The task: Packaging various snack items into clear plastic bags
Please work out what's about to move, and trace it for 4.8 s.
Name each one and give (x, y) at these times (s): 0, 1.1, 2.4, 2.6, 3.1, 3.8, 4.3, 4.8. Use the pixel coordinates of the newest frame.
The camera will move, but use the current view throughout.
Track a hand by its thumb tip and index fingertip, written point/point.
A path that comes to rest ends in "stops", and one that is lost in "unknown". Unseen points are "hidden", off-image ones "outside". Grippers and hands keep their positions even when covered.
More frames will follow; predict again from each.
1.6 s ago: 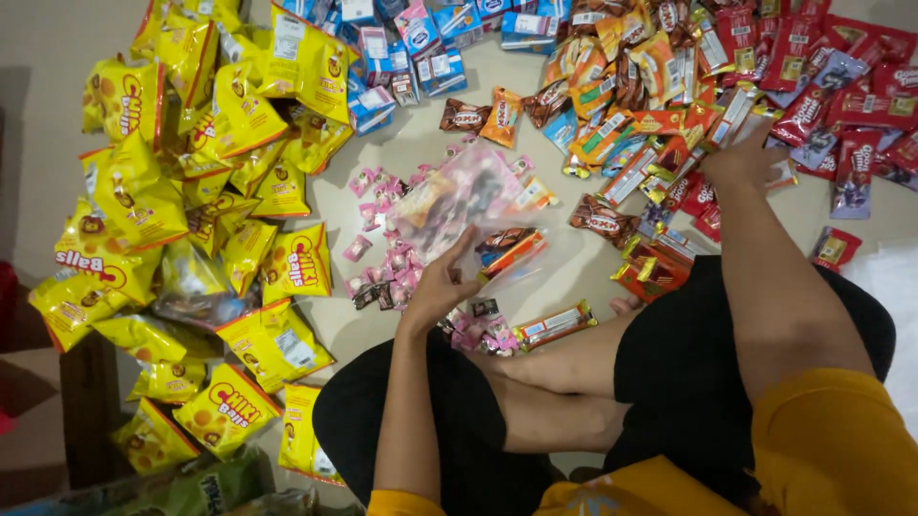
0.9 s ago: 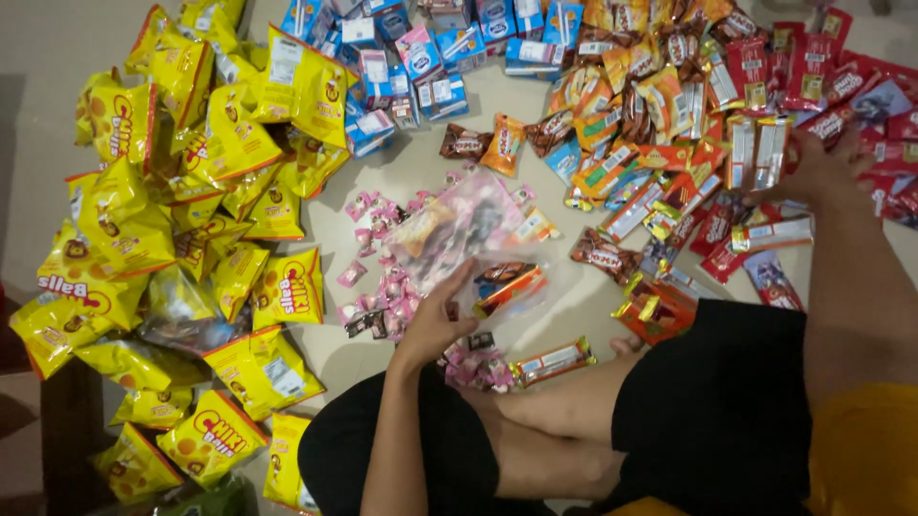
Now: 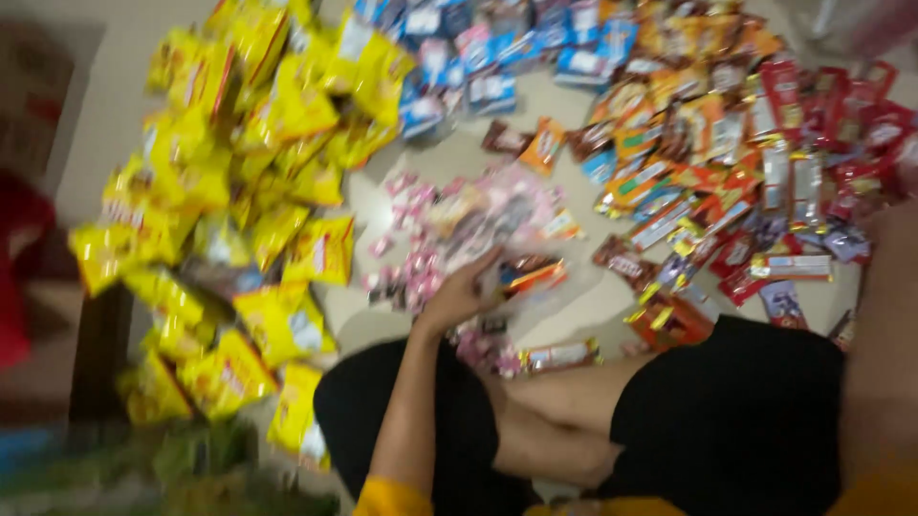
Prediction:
clear plastic bag: (509, 241) (489, 249) (464, 242) (457, 240) (453, 243) (455, 247) (451, 250) (451, 253)
red Good Time cookie packet: hidden (527, 268) (502, 276) stops
small pink and black candies: hidden hidden hidden hidden (541, 201) (563, 231) (536, 261) (487, 271)
left hand: (498, 303)/(503, 246) (500, 301)/(501, 242) (461, 299)/(476, 250) (450, 299)/(465, 251) (444, 299)/(461, 251) (454, 300)/(468, 256) stops
right hand: (854, 203)/(864, 201) (582, 263)/(567, 255) (562, 196)/(559, 187) (544, 194)/(539, 188) (533, 207)/(545, 195) (554, 218)/(546, 194) (518, 243)/(501, 225) (528, 198)/(438, 242)

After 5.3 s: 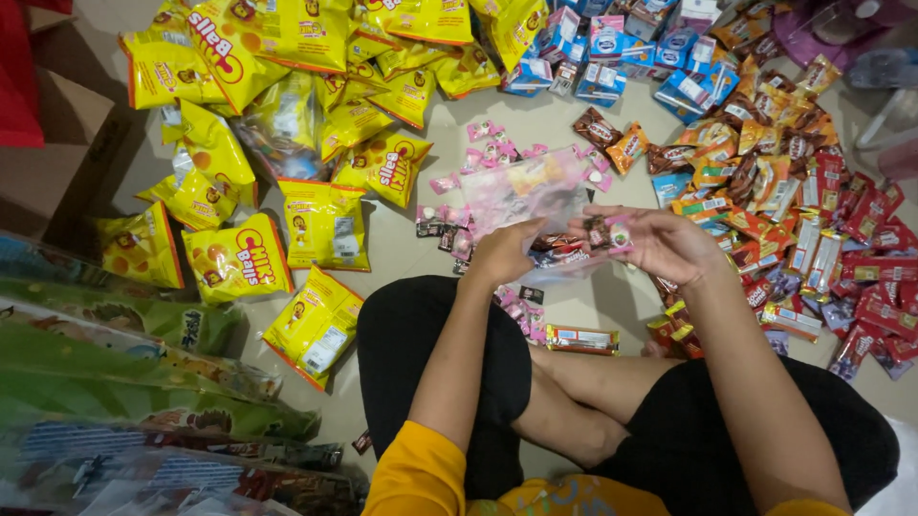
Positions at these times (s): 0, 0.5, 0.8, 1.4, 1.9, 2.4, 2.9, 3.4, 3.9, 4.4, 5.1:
clear plastic bag: (531, 215) (531, 219) (539, 218) (538, 219) (552, 228) (561, 248) (562, 247) (568, 248) (572, 265) (575, 229) (745, 254)
red Good Time cookie packet: (565, 254) (565, 254) (565, 254) (565, 254) (565, 254) (576, 269) (577, 274) (581, 275) (583, 270) hidden hidden
yellow Chiki Balls bag: (314, 325) (314, 325) (314, 325) (314, 325) (314, 325) (314, 325) (305, 291) (392, 241) (597, 199) (575, 250) (714, 295)
left hand: (525, 267)/(548, 224) (525, 263)/(547, 223) (520, 265)/(549, 221) (524, 267)/(547, 227) (521, 268)/(551, 224) (333, 294)/(327, 253) (312, 322)/(290, 308) (397, 260)/(372, 240) (588, 247)/(562, 202) (570, 274)/(545, 245) (621, 250)/(682, 237)
right hand: (632, 217)/(588, 211) (641, 224)/(600, 218) (659, 211)/(630, 200) (612, 245)/(601, 255) (627, 267)/(609, 233) (633, 271)/(617, 239) (623, 278)/(612, 246) (616, 278)/(607, 244) (618, 272)/(615, 251) (615, 275)/(614, 240) (882, 225)/(899, 164)

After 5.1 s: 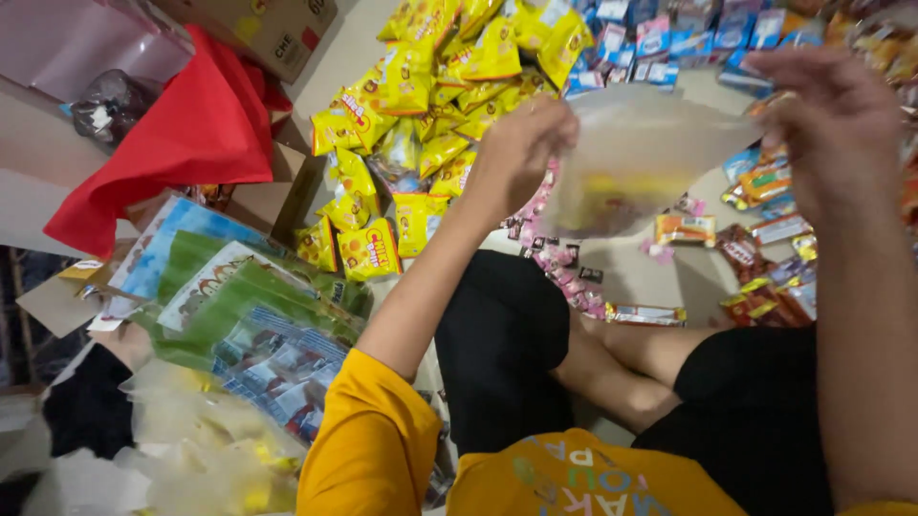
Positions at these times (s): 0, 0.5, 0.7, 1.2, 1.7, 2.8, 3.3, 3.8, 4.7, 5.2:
clear plastic bag: (638, 158) (557, 133) (460, 161) (225, 416) outside hidden hidden hidden hidden hidden
yellow Chiki Balls bag: (624, 193) (568, 184) (494, 194) (290, 445) outside hidden hidden hidden hidden hidden
left hand: (531, 161)/(564, 144) outside (204, 93)/(237, 48) (118, 438)/(160, 389) outside (592, 459)/(589, 453) (572, 452)/(576, 460) (578, 457)/(579, 461) (584, 454)/(582, 459) (696, 375)/(724, 364)
right hand: (776, 120)/(773, 67) (594, 281)/(567, 255) (558, 260)/(535, 223) (464, 365)/(436, 346) (539, 363)/(497, 350) outside outside outside outside outside

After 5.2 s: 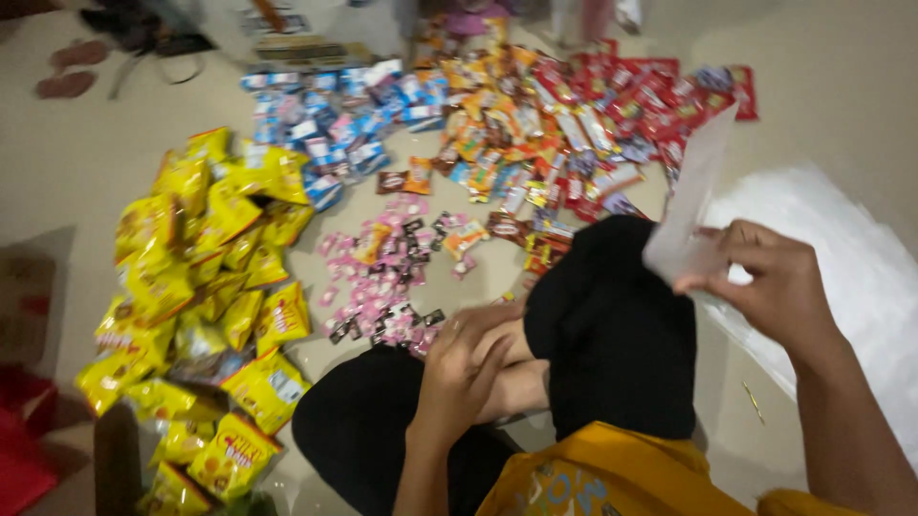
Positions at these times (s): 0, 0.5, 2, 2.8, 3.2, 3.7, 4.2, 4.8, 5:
clear plastic bag: (693, 201) (598, 263) (415, 282) (405, 254) (407, 266) (403, 273) (399, 277) (415, 271) (412, 270)
small blue milk carton: hidden hidden (339, 151) (361, 162) (351, 194) (363, 210) (412, 276) (430, 277) (430, 277)
left hand: (510, 340)/(520, 319) (541, 247)/(533, 252) (382, 304)/(396, 280) (384, 292)/(390, 259) (380, 301)/(387, 268) (383, 308)/(389, 272) (393, 308)/(394, 274) (403, 301)/(402, 271) (406, 303)/(403, 276)
right hand: (680, 288)/(728, 286) (656, 340)/(687, 331) (455, 258)/(434, 269) (385, 167)/(375, 146) (380, 172)/(378, 175) (381, 226)/(370, 173) (428, 282)/(402, 267) (428, 223)/(423, 219) (445, 188)/(437, 175)

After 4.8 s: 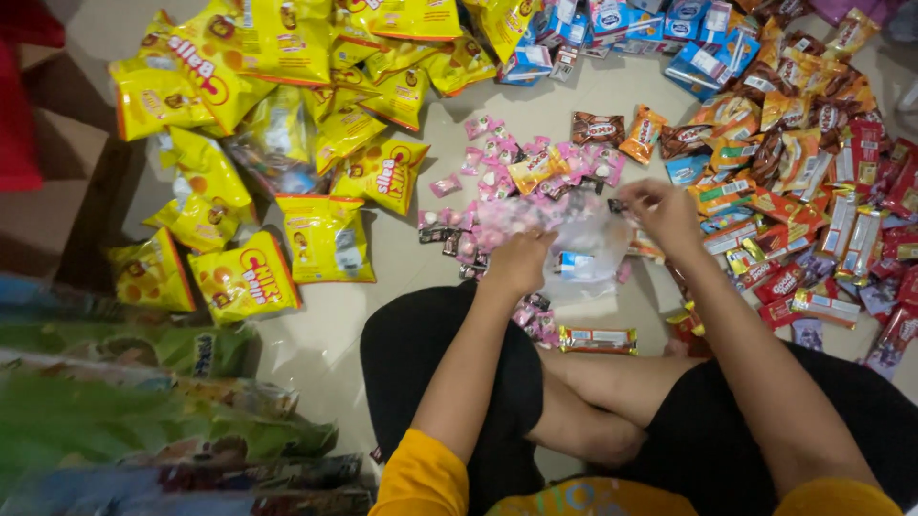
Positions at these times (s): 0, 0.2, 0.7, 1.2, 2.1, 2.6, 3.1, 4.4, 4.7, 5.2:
orange snack packet: (643, 135) (643, 135) (647, 130) (683, 117) (572, 229) (566, 242) (572, 238) (572, 238) hidden hidden
red-orange wafer bar: hidden hidden hidden hidden hidden hidden hidden (585, 212) (571, 238) (581, 243)
right hand: (619, 207)/(617, 198) (642, 171)/(644, 149) (641, 147)/(664, 142) (689, 143)/(699, 140) (598, 241)/(590, 222) (597, 249)/(589, 238) (738, 211)/(740, 193) (595, 227)/(596, 210) (599, 254)/(601, 244) (679, 228)/(664, 214)

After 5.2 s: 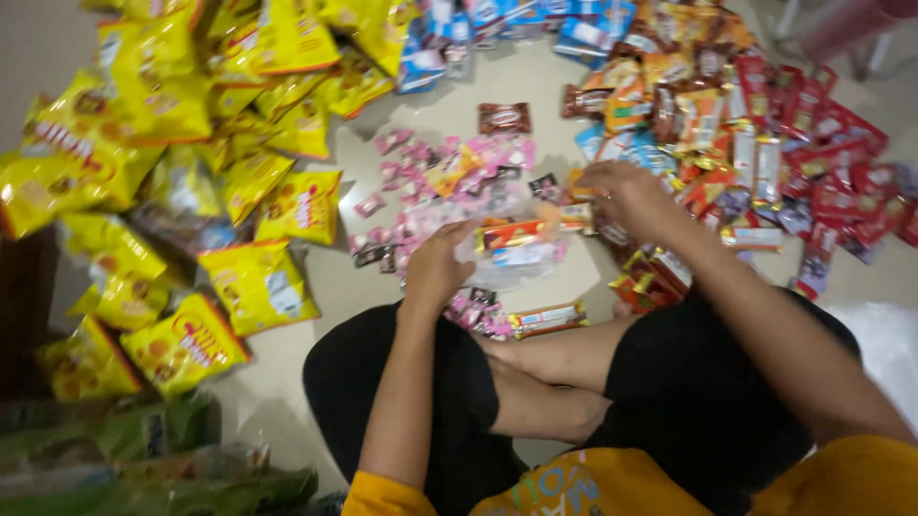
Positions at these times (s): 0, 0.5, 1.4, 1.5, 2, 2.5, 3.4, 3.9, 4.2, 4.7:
clear plastic bag: (502, 244) (519, 233) (516, 237) (515, 242) (509, 243) (502, 244) (498, 232) (492, 234) (491, 236) (490, 243)
red Good Time cookie packet: hidden (854, 206) (766, 113) (703, 117) (538, 139) (509, 212) (509, 246) stops
small pink and black candies: hidden hidden hidden hidden hidden hidden (537, 190) (534, 194) (566, 166) (544, 194)
right hand: (593, 197)/(577, 187) (845, 222)/(853, 193) (780, 130)/(820, 103) (721, 132)/(748, 105) (561, 165)/(567, 154) (539, 224)/(534, 216) (549, 194)/(541, 180) (529, 204)/(526, 189) (566, 160)/(561, 148) (574, 158)/(538, 154)

